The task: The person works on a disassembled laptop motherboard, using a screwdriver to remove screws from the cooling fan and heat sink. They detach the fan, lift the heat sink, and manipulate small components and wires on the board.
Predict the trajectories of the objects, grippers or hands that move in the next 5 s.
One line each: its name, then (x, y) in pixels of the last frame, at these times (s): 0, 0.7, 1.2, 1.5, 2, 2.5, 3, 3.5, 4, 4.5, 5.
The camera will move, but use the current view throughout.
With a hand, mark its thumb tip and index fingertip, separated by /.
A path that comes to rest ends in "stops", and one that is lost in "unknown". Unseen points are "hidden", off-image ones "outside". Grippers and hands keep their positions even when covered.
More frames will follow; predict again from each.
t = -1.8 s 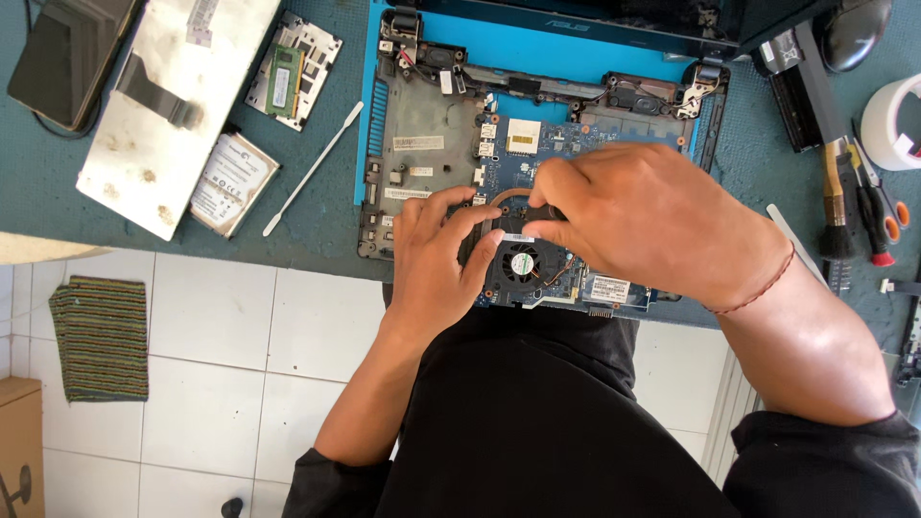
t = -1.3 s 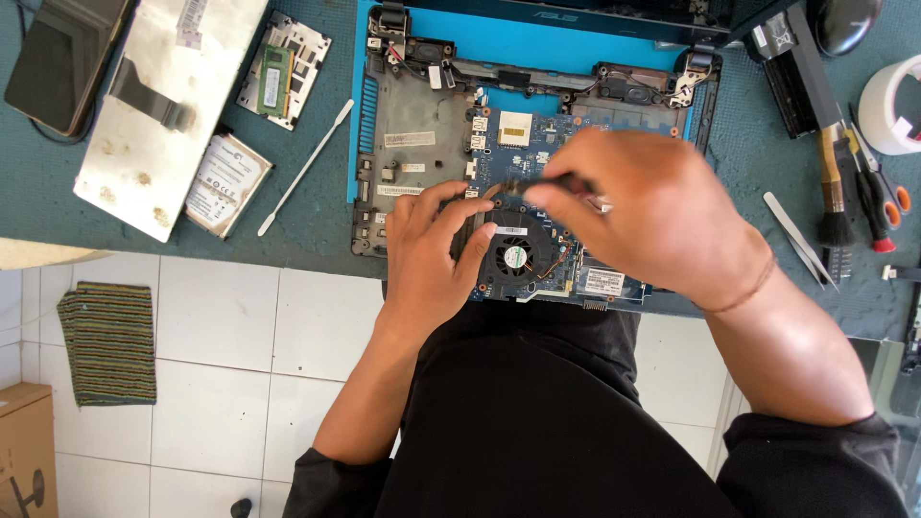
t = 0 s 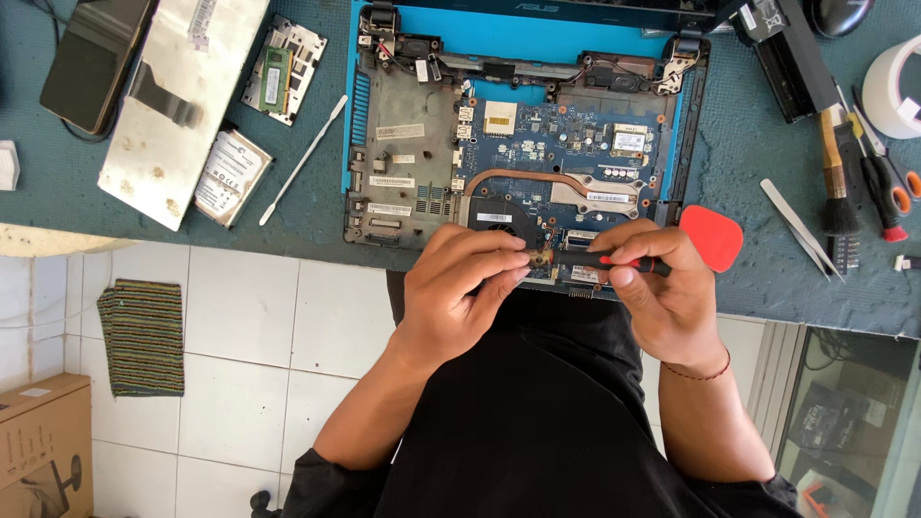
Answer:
black and red screwdriver: (602, 260) (594, 272) (592, 275) (595, 274) (608, 275) (600, 283) (600, 280) (594, 266) (562, 260) (526, 257) (468, 265)
left hand: (523, 263)/(529, 257) (520, 276)/(525, 281) (515, 274)/(526, 282) (525, 285)/(531, 288) (518, 274)/(512, 276) (515, 283)/(502, 294) (515, 288)/(503, 293) (499, 276)/(486, 267) (476, 269)/(471, 260) (476, 289)/(450, 201) (480, 296)/(466, 210)
right hand: (617, 264)/(619, 260) (621, 280)/(626, 282) (621, 285)/(620, 282) (625, 274)/(620, 268) (641, 290)/(649, 283) (642, 287)/(641, 277) (645, 287)/(644, 274) (628, 277)/(633, 263) (594, 265)/(599, 250) (527, 268)/(528, 237) (472, 269)/(459, 254)

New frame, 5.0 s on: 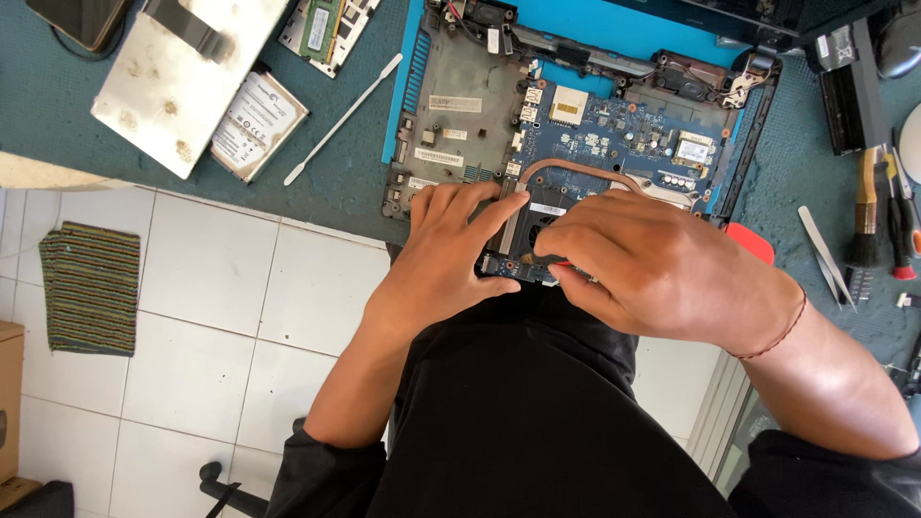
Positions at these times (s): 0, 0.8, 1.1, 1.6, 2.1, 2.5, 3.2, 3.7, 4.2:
left hand: (516, 289)/(522, 199) (510, 259)/(527, 210) (509, 260)/(528, 221) stops
right hand: (552, 265)/(543, 247) (539, 260)/(529, 255) (536, 257)/(528, 253) (534, 264)/(513, 253) (499, 276)/(565, 267) (498, 277)/(570, 273) (527, 278)/(526, 243) (545, 271)/(524, 272) (552, 262)/(546, 272)

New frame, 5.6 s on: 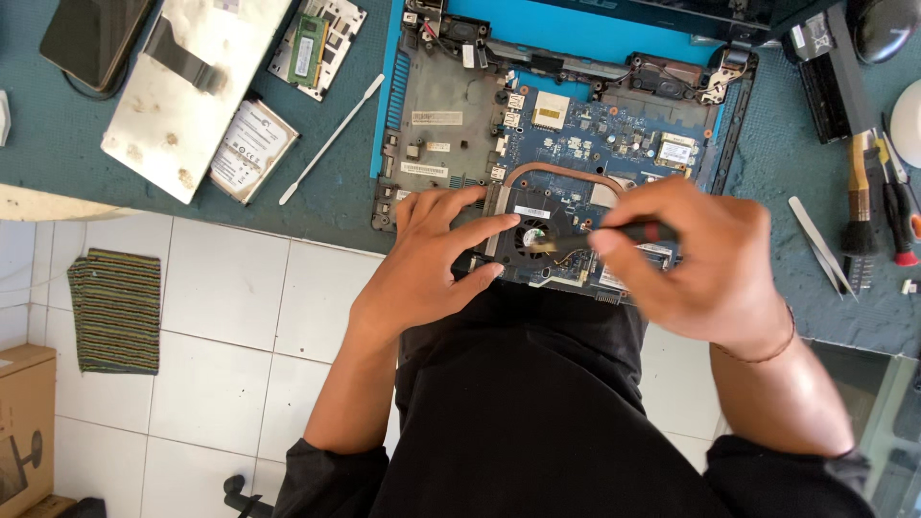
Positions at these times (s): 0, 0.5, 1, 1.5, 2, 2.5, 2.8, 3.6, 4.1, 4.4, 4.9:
black and red screwdriver: (607, 237) (657, 269) (650, 287) (651, 294) (665, 294) (676, 289) (675, 285) (658, 264) (686, 234) (640, 220) (625, 226)
left hand: (499, 264)/(515, 224) (562, 271)/(560, 245) (596, 281)/(604, 269) (603, 288)/(606, 286) (577, 267)/(581, 263) (576, 275)/(563, 267) (579, 270)/(574, 253) (578, 264)/(572, 256) (578, 271)/(574, 215) (563, 270)/(565, 213) (560, 272)/(562, 215)
right hand: (598, 236)/(612, 223) (687, 259)/(683, 259) (673, 290)/(677, 285) (671, 298)/(675, 295) (701, 297)/(700, 292) (723, 303)/(726, 291) (720, 298)/(723, 287) (689, 266)/(686, 260) (683, 237)/(728, 204) (640, 238)/(647, 200) (626, 238)/(620, 205)

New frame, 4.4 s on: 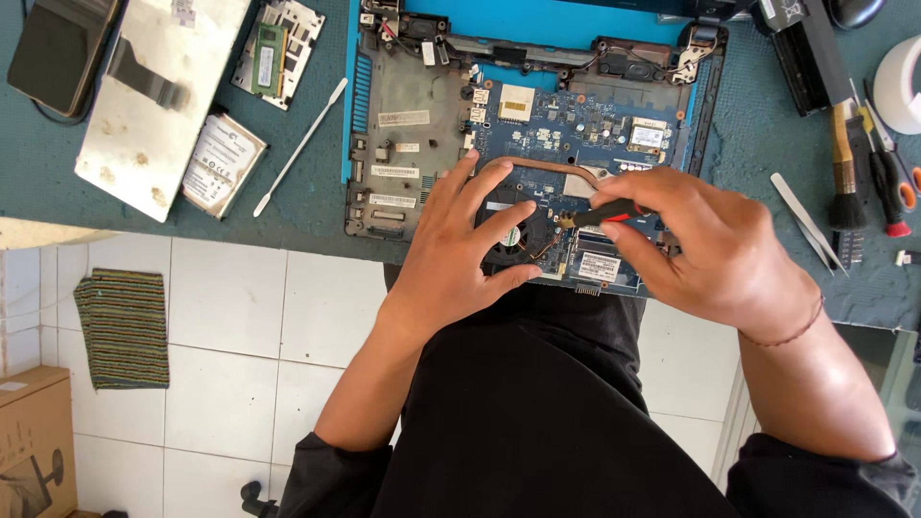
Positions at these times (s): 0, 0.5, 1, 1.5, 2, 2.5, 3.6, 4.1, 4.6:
black and red screwdriver: (604, 213) (588, 220) (570, 228) hidden hidden hidden hidden (572, 242) (712, 176)
right hand: (606, 231)/(609, 191) (592, 232)/(581, 199) (585, 239)/(564, 213) (545, 252)/(558, 235) (554, 231)/(553, 221) (563, 244)/(554, 226) (551, 248)/(599, 248) (554, 255)/(594, 241) (684, 183)/(683, 203)

